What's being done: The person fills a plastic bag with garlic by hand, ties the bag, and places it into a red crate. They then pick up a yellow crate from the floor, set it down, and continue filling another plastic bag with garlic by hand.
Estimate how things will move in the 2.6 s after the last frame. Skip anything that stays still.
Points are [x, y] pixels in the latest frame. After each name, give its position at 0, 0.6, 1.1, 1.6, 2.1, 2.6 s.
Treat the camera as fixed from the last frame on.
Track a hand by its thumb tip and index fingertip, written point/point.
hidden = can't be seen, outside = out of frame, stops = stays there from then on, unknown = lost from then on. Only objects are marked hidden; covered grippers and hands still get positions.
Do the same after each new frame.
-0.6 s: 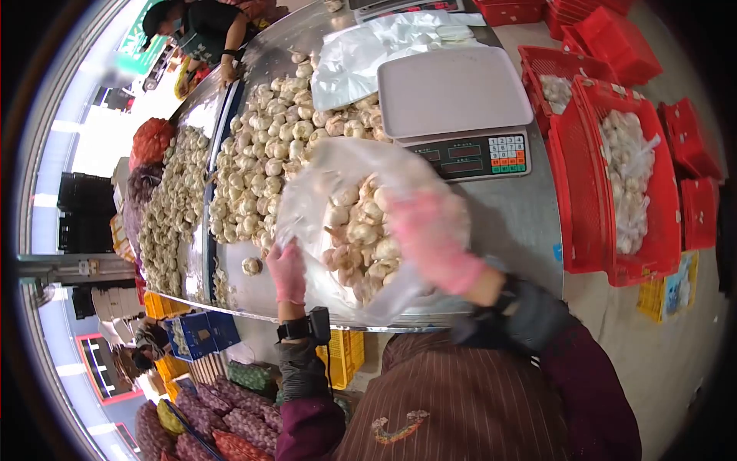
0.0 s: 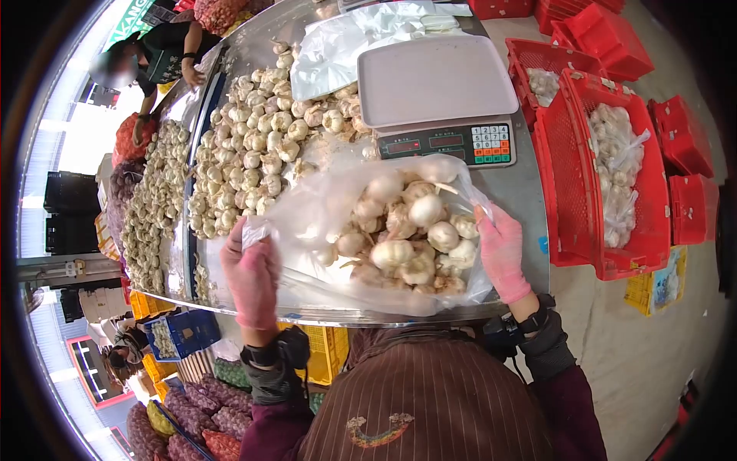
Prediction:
clear plastic bag of garlic: [389, 234] [413, 233] [299, 246] [299, 246] [319, 252] [324, 245]
left hand: [265, 243]/[263, 219] [365, 276]/[381, 247] [199, 260]/[175, 230] [280, 273]/[276, 248] [408, 280]/[420, 262] [236, 268]/[242, 266]
right hand: [477, 212]/[470, 207] [508, 210]/[499, 205] [307, 246]/[288, 244] [371, 179]/[357, 176] [423, 199]/[406, 191] [261, 265]/[256, 260]

